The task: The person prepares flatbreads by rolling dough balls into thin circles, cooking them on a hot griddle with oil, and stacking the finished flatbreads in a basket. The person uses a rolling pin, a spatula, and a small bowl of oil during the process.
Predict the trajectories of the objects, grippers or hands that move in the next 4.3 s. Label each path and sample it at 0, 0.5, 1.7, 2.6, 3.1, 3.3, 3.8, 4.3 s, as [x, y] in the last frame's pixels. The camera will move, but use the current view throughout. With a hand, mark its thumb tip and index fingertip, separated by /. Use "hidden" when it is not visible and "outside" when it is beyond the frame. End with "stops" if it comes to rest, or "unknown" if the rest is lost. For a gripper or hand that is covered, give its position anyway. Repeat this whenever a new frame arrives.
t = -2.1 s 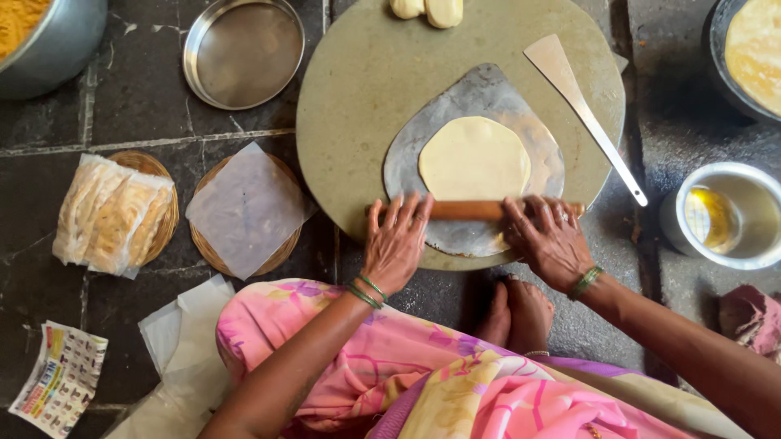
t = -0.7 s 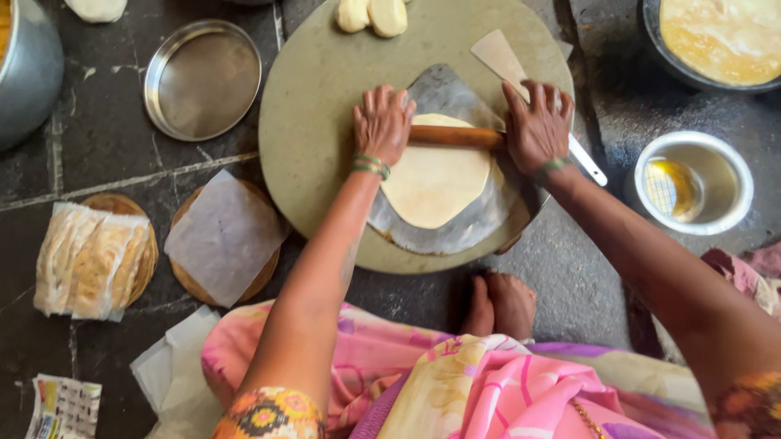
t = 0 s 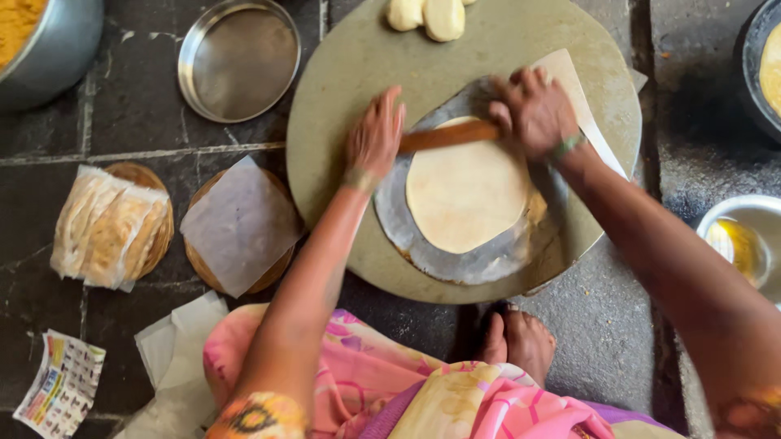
wooden rolling pin: [449, 135] [453, 193] [435, 262] [452, 232] [472, 188] [474, 136] [450, 120] [442, 150]
teardrop-shaped metal sheet: [464, 183] [464, 183] [480, 149] [465, 168] stops
pale raw dough circle: [466, 185] [466, 185] [471, 150] [460, 167] stops
left hand: [404, 109]/[395, 90] [421, 202]/[386, 153] [401, 256]/[397, 233] [405, 247]/[406, 211] [403, 201]/[411, 173] [424, 121]/[413, 104] [417, 111]/[398, 99] [399, 129]/[362, 84]
right hand: [491, 109]/[492, 77] [506, 218]/[529, 165] [590, 133]/[586, 146] [532, 223]/[511, 190] [550, 192]/[536, 162] [540, 128]/[528, 104] [485, 126]/[485, 96] [483, 181]/[521, 130]

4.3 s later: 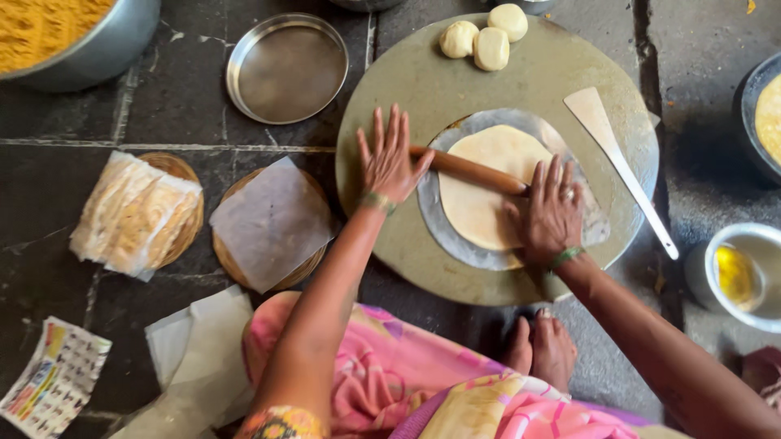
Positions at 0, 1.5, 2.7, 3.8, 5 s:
wooden rolling pin: [473, 172] [469, 106] [416, 152] stops
flat metal spatula: [620, 165] [620, 165] outside outside outside
left hand: [432, 152]/[402, 110] [394, 109]/[397, 122] [465, 249]/[453, 209] [460, 252]/[452, 215] [471, 241]/[456, 205]
right hand: [506, 204]/[542, 161] [574, 137]/[596, 103] outside outside outside

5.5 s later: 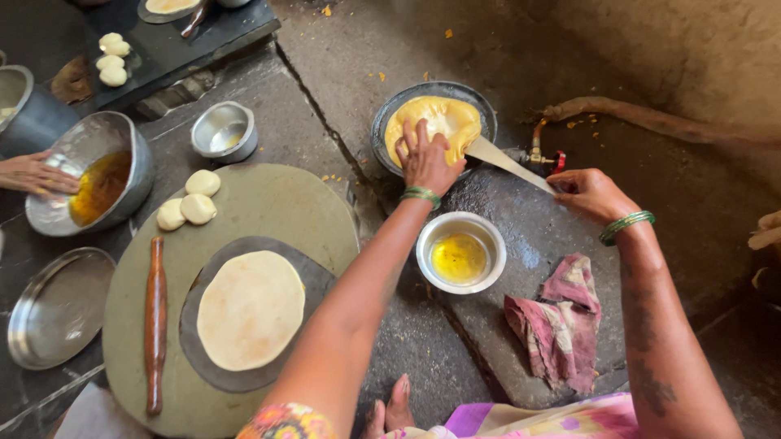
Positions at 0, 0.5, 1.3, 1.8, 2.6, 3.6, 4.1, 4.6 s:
flat metal spatula: [517, 168] [514, 168] [464, 121] [337, 243] [414, 152] [462, 194] hidden hidden
golden cooked flatbread: [433, 130] [421, 128] [434, 88] [379, 154] stops
left hand: [458, 164]/[444, 147] [442, 126]/[443, 124] [93, 314]/[78, 310] [164, 365]/[154, 360] [182, 341]/[181, 333] [184, 330]/[182, 322] stops
right hand: [557, 201]/[550, 178] [550, 198]/[545, 175] [474, 145]/[460, 128] [387, 274]/[370, 259] [463, 168]/[438, 139] [466, 184]/[457, 165] unknown

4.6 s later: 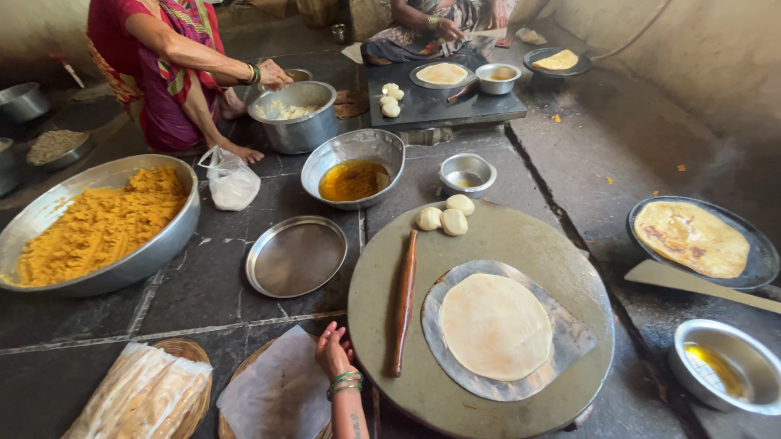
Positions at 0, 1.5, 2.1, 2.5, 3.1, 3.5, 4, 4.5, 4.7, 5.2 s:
flat metal spatula: hidden [735, 344] [727, 345] [728, 343] [727, 348] [728, 343] outside [757, 308] [742, 304] [759, 304]
left hand: [335, 332]/[333, 323] [326, 323]/[323, 313] [322, 322]/[321, 313] [318, 325]/[316, 316] [317, 325]/[316, 317] [318, 325]/[317, 316] [321, 322]/[320, 322] [322, 335]/[321, 337] [320, 358]/[321, 364] [332, 364]/[307, 364]

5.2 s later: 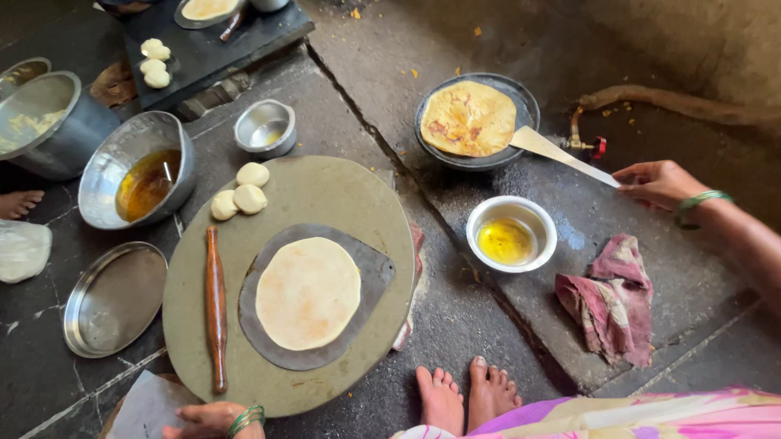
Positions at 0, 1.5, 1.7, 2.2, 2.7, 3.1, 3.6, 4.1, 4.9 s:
flat metal spatula: [569, 160] [490, 137] [516, 110] [570, 145] [529, 167] [500, 160] [500, 149] [523, 140] [366, 222]
golden cooked flatbread: [467, 118] [454, 114] [480, 59] [470, 115] [470, 115] [460, 126] [449, 123] [450, 126] [273, 265]
left hand: [177, 401]/[152, 412] [403, 205]/[401, 185] [315, 276]/[312, 256] [212, 339]/[207, 322] [141, 386]/[134, 375] [145, 373]/[141, 363] [141, 381]/[134, 368] [156, 364]/[148, 352] outside
right hand: [619, 192]/[615, 180] [506, 145]/[503, 141] [531, 126]/[527, 115] [568, 181]/[569, 165] [523, 191]/[521, 182] [494, 186]/[500, 173] [500, 177]/[505, 166] [556, 164]/[555, 150] [393, 251]/[383, 238]

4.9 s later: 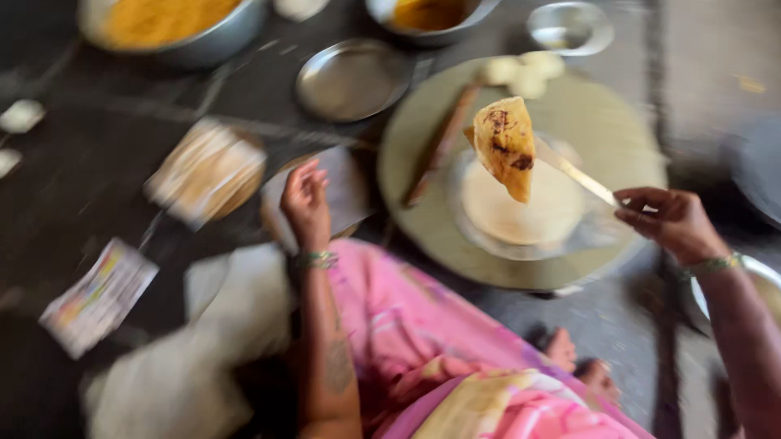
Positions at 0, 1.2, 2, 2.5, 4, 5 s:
flat metal spatula: [581, 178] [597, 147] [641, 187] stops
teardrop-shaped metal sheet: [525, 201] [525, 201] [525, 201] [525, 201] [525, 201] [543, 192]
pale raw dough circle: [522, 198] [522, 198] [522, 198] [522, 198] [522, 198] [540, 189]
golden cooked flatbread: [504, 146] [327, 198] stops
left hand: [316, 173]/[315, 164] [202, 250]/[198, 241] [390, 148]/[391, 141] [396, 143]/[398, 132] [379, 171]/[378, 161] [386, 179]/[386, 169]
right hand: [621, 217]/[617, 199] [597, 191]/[604, 179] [685, 273]/[724, 278] [703, 274]/[705, 274] [509, 210]/[522, 175] [607, 210]/[604, 217]

